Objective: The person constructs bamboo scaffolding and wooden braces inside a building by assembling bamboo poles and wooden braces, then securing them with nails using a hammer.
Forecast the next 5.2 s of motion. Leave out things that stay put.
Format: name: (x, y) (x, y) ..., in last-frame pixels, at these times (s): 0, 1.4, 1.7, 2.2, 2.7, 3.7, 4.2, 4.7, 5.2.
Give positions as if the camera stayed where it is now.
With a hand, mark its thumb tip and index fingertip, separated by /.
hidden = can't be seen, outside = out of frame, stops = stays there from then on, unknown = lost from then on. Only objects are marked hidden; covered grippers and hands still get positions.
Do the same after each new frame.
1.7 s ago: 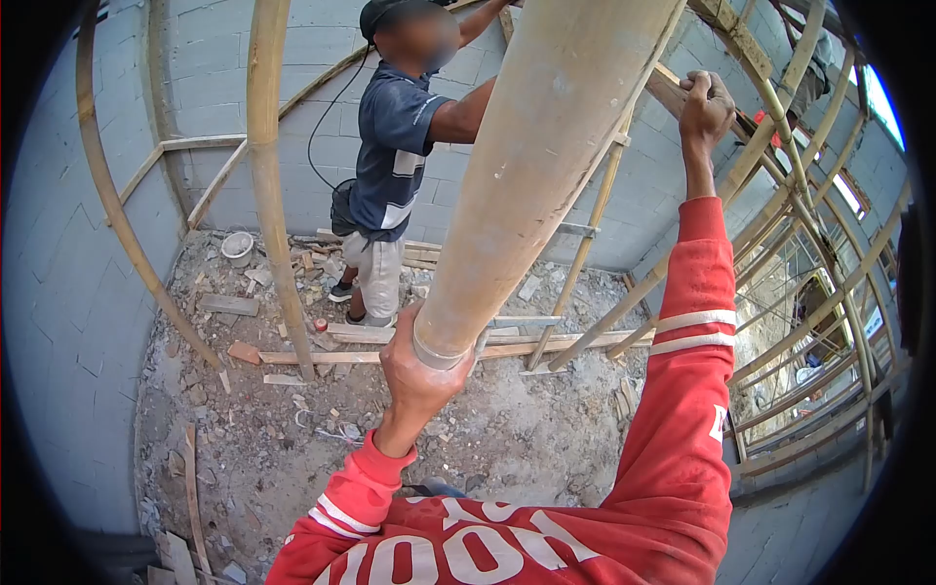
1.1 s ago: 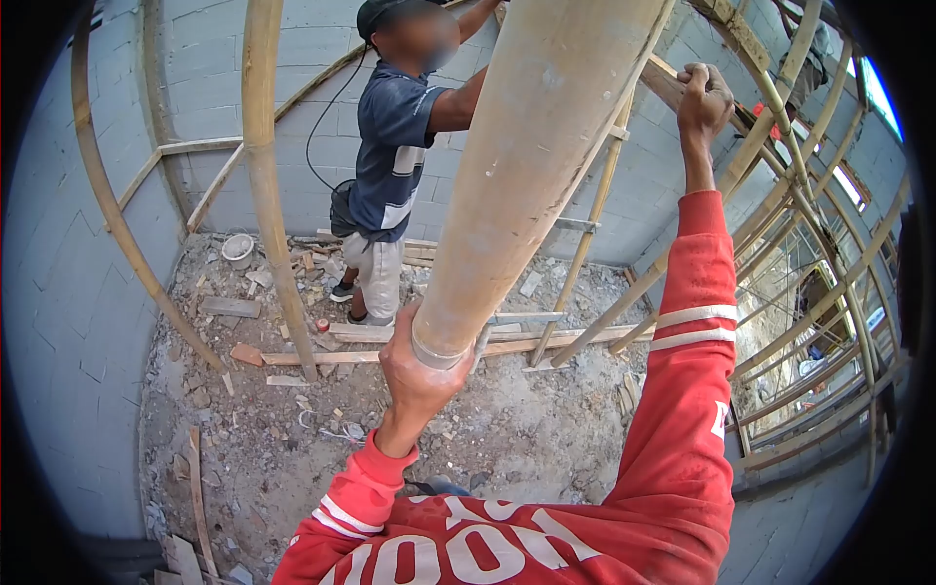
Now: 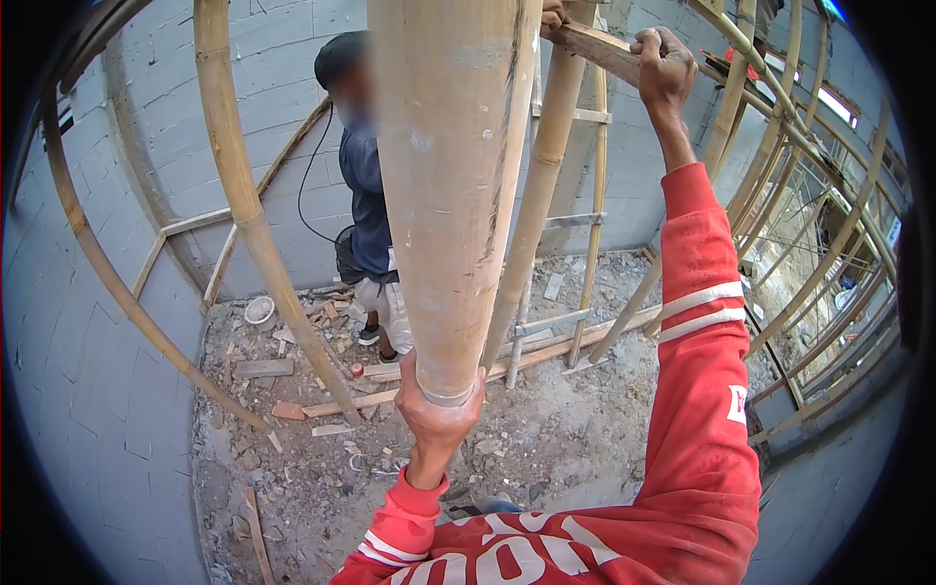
short wooden brace plank: (597, 47) (590, 44) (591, 44) (592, 44) (596, 45) (575, 26) (594, 25) stops
left hand: (481, 374)/(436, 347) (483, 372)/(432, 341) (478, 371)/(435, 345) (481, 371)/(432, 341) (487, 424)/(422, 423) (635, 35)/(636, 31) (635, 64)/(631, 37) stops
right hand: (652, 35)/(638, 39) (651, 35)/(639, 38) (651, 34)/(640, 39) (651, 35)/(640, 40) (655, 36)/(640, 42) (695, 30)/(665, 21) (693, 21)/(665, 14) stops

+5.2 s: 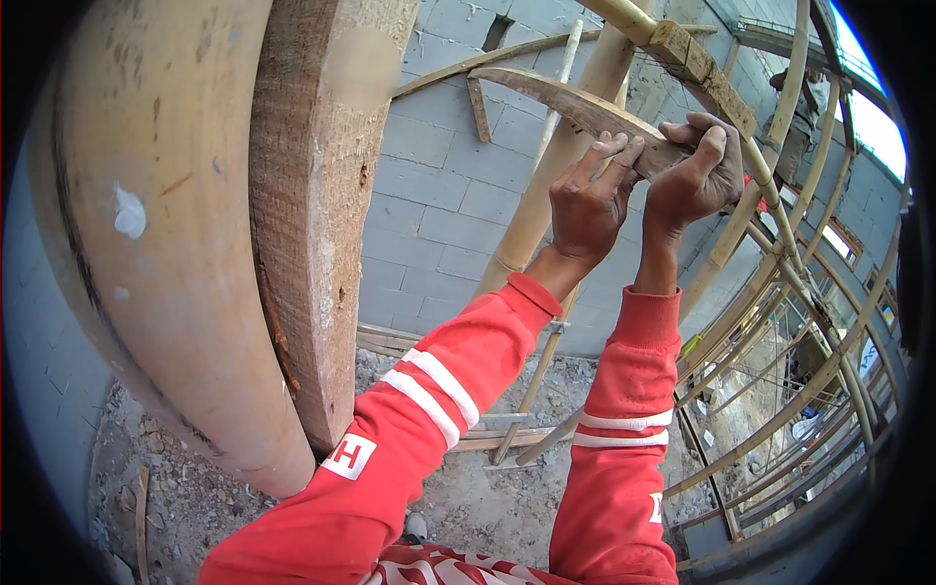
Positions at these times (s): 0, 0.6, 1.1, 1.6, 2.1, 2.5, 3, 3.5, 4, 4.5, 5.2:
left hand: (631, 172)/(639, 141) (632, 209)/(631, 145) (599, 353)/(603, 303) (331, 526)/(281, 521) (341, 453)/(263, 392) (335, 448)/(266, 396) (336, 446)/(277, 400) (335, 442)/(274, 394) (338, 449)/(279, 398) stops
right hand: (720, 133)/(689, 121) (718, 133)/(689, 122) (705, 125)/(682, 116) (703, 123)/(682, 117) (697, 121)/(679, 119) (695, 120)/(679, 120) (681, 109)/(672, 110) (662, 114)/(658, 119) (669, 111)/(663, 114) (664, 109)/(663, 118) (654, 114)/(656, 114)

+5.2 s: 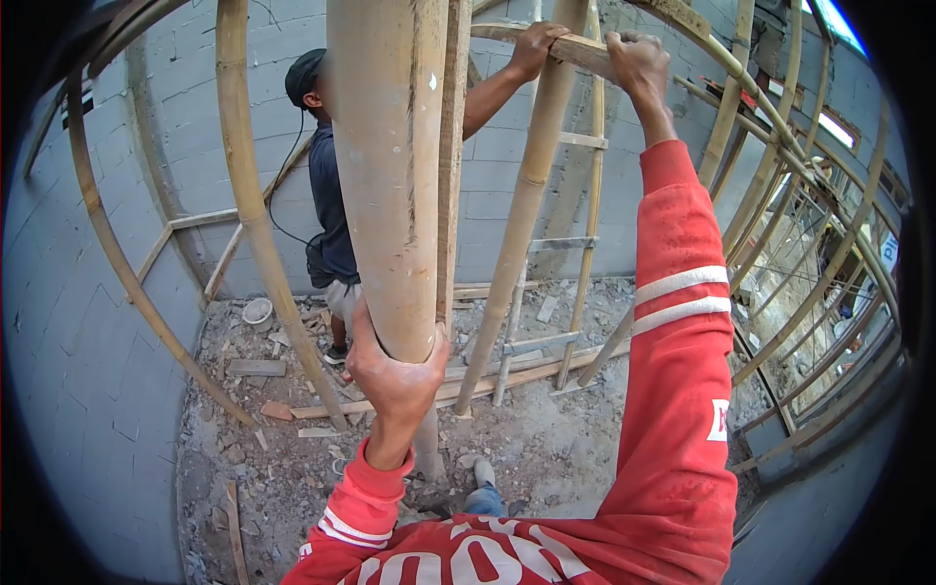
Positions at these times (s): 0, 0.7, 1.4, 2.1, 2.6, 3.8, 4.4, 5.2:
left hand: (433, 327)/(386, 296) (421, 336)/(382, 280) (359, 279)/(434, 263) (360, 277)/(431, 258) (356, 277)/(434, 259) (353, 282)/(431, 262) (353, 285)/(430, 262) (362, 283)/(428, 262)

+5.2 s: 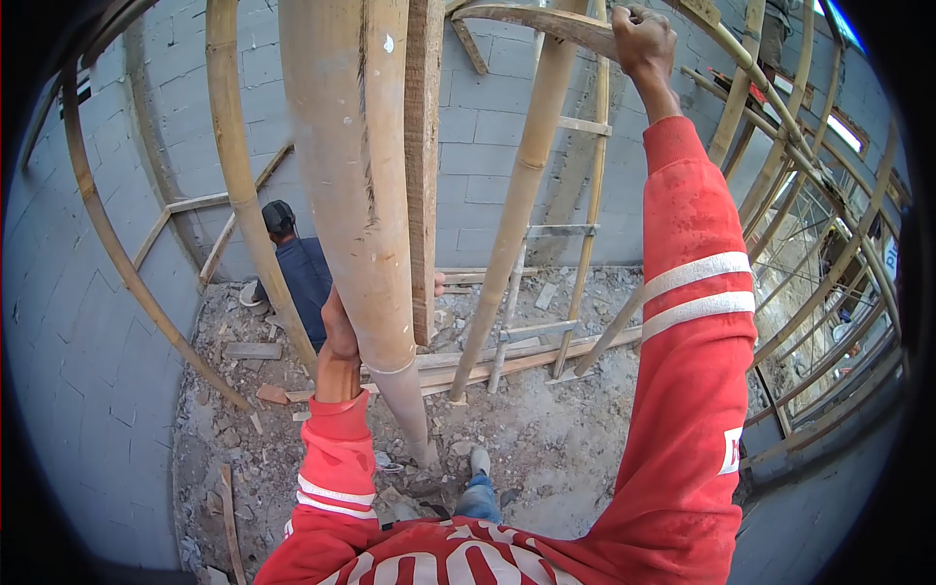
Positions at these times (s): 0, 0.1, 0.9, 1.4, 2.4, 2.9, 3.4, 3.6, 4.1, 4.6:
left hand: (342, 268)/(413, 247) (341, 268)/(413, 247) (334, 270)/(415, 248) (319, 281)/(416, 245) (332, 290)/(421, 253) (323, 294)/(418, 250) stops

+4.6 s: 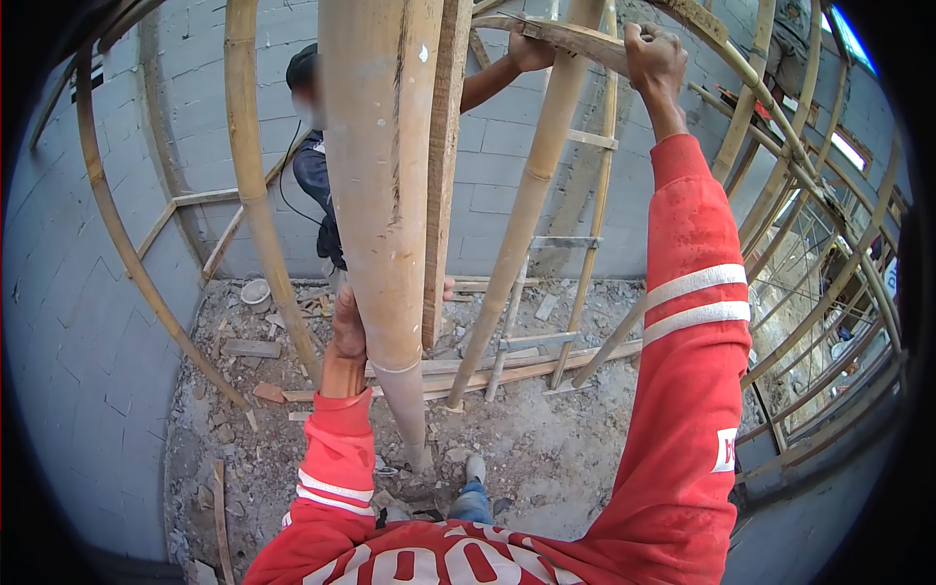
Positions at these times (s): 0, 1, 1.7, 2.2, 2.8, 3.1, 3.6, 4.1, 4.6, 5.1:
left hand: (333, 290)/(428, 253) (569, 151)/(535, 132) (564, 155)/(545, 132) stops

